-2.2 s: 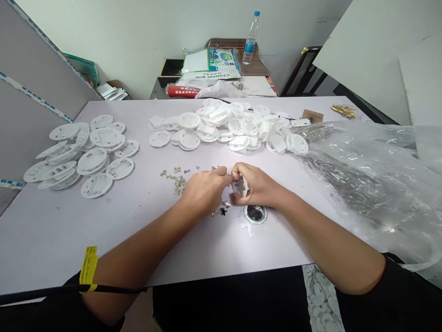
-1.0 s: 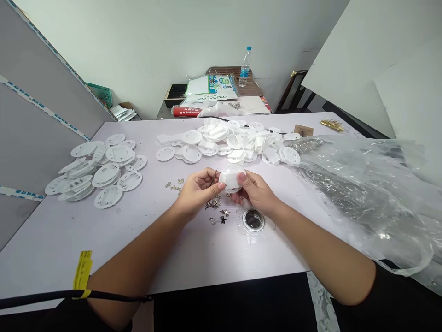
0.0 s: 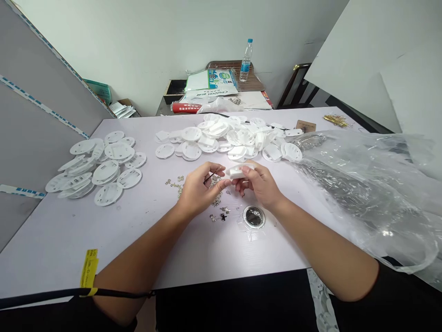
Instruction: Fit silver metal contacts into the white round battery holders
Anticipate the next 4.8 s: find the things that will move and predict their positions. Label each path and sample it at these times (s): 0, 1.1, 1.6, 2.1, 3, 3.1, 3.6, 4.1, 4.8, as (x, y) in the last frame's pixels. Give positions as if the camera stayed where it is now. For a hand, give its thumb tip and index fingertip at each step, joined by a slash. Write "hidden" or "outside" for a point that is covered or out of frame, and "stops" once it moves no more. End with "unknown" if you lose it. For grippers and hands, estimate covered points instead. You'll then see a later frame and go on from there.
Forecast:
white round battery holder: (236, 172) (234, 177) (233, 180) (232, 181) (232, 182) (232, 182) (232, 184) (234, 186) (237, 190)
left hand: (226, 180)/(223, 172) (221, 178)/(218, 178) (220, 180)/(221, 180) (221, 179)/(221, 178) (221, 180)/(219, 183) (220, 180)/(218, 183) (223, 182)/(219, 183) (222, 185)/(219, 185) (225, 192)/(217, 187)
right hand: (242, 165)/(236, 173) (235, 189)/(232, 172) (235, 190)/(229, 175) (234, 189)/(228, 175) (233, 189)/(228, 175) (233, 189)/(228, 176) (233, 191)/(228, 181) (232, 198)/(231, 182) (235, 207)/(235, 187)

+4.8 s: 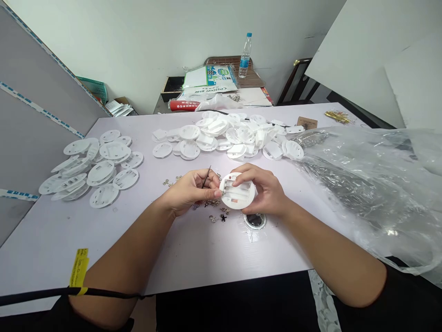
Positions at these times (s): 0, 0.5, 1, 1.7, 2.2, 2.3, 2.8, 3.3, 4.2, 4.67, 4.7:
white round battery holder: (237, 190) (238, 191) (239, 192) (239, 193) (239, 194) (239, 194) (239, 196) (239, 195) (232, 180) (236, 188) (236, 188)
thin dark metal tool: (207, 177) (209, 178) (219, 184) (229, 191) (229, 191) (230, 191) hidden hidden (213, 173) (218, 177) (218, 177)
left hand: (224, 193)/(217, 187) (229, 196)/(220, 193) (212, 183)/(220, 176) (210, 195)/(230, 196) (210, 194)/(231, 195) (210, 195)/(230, 196) (209, 199)/(228, 198) (213, 198)/(228, 197) (226, 180)/(221, 181) (229, 184)/(227, 186) (229, 184)/(227, 186)
right hand: (235, 207)/(234, 187) (234, 212)/(238, 190) (245, 198)/(236, 190) (243, 200)/(241, 193) (242, 202)/(241, 194) (242, 203)/(241, 195) (242, 203)/(241, 197) (243, 203)/(241, 198) (234, 176)/(239, 192) (229, 188)/(232, 182) (229, 187)/(232, 182)

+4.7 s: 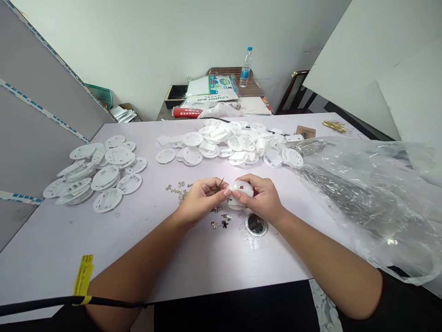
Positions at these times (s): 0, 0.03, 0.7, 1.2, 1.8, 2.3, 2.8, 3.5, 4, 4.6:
white round battery holder: (239, 195) (239, 195) (236, 195) (229, 185) (122, 159) (156, 172) stops
white round battery holder: (238, 159) (238, 159) (238, 159) (238, 159) (238, 159) (241, 166) (247, 162) (234, 176) (232, 179) (235, 181)
thin dark metal tool: (221, 184) (221, 184) (212, 184) (206, 182) hidden hidden hidden (205, 177) (204, 180) (208, 183)
left hand: (232, 191)/(230, 193) (232, 191)/(230, 193) (229, 191)/(222, 194) (221, 185)/(216, 187) (125, 148)/(122, 151) (214, 182)/(218, 182) (209, 180)/(212, 183) (220, 176)/(216, 177) (218, 177)/(216, 178) (221, 182)/(220, 180)
right hand: (232, 194)/(234, 188) (232, 193)/(234, 189) (233, 197)/(236, 194) (232, 194)/(232, 186) (240, 172)/(236, 159) (241, 173)/(238, 168) (248, 164)/(251, 161) (237, 172)/(240, 175) (232, 181)/(235, 168) (234, 180)/(237, 173)

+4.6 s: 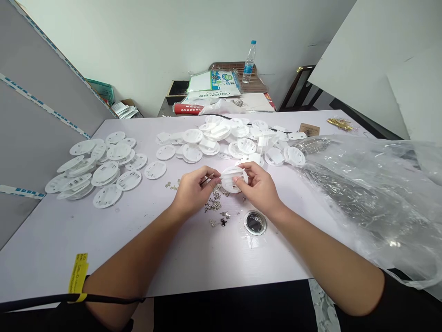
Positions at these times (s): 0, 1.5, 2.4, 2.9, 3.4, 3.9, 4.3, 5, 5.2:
white round battery holder: (234, 179) (230, 184) (237, 192) stops
thin dark metal tool: (207, 181) (206, 178) (222, 186) (229, 190) stops
right hand: (233, 178)/(237, 171) (230, 183)/(229, 178) (233, 203)/(233, 188) (236, 202)/(235, 190) stops

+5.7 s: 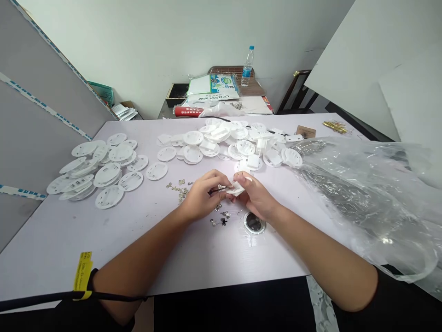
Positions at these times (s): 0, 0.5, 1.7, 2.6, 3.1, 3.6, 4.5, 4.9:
white round battery holder: (238, 185) (234, 184) (242, 172) (233, 186) stops
thin dark metal tool: (220, 189) (206, 189) hidden (217, 182) (216, 181) (214, 181) (207, 178) (210, 185)
left hand: (229, 192)/(231, 190) (229, 191)/(223, 190) (220, 185)/(222, 188) (222, 183)/(221, 179) (224, 183)/(222, 184) (224, 185)/(222, 185) (226, 192)/(219, 188) (226, 187)/(222, 183)
right hand: (237, 176)/(236, 182) (240, 176)/(230, 185) (242, 184)/(240, 171) (236, 191)/(228, 183) (237, 191)/(232, 185) (237, 191)/(230, 187) (233, 203)/(239, 191) (237, 197)/(236, 191)

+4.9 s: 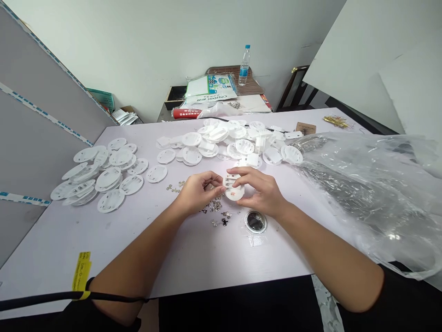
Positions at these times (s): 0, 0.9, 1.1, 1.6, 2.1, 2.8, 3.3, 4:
thin dark metal tool: (209, 185) (230, 191) stops
left hand: (225, 187)/(221, 183) (220, 194)/(228, 196) (218, 194)/(227, 196) (213, 199)/(229, 196) (214, 197)/(230, 195) (213, 198)/(230, 197) (216, 200)/(229, 196) (219, 198)/(229, 197)
right hand: (237, 196)/(234, 190) (243, 199)/(235, 196) (243, 199)/(236, 197) (243, 199)/(239, 199) (243, 198)/(240, 197) (242, 199)/(240, 197) (243, 199)/(241, 199) (242, 197)/(241, 193)

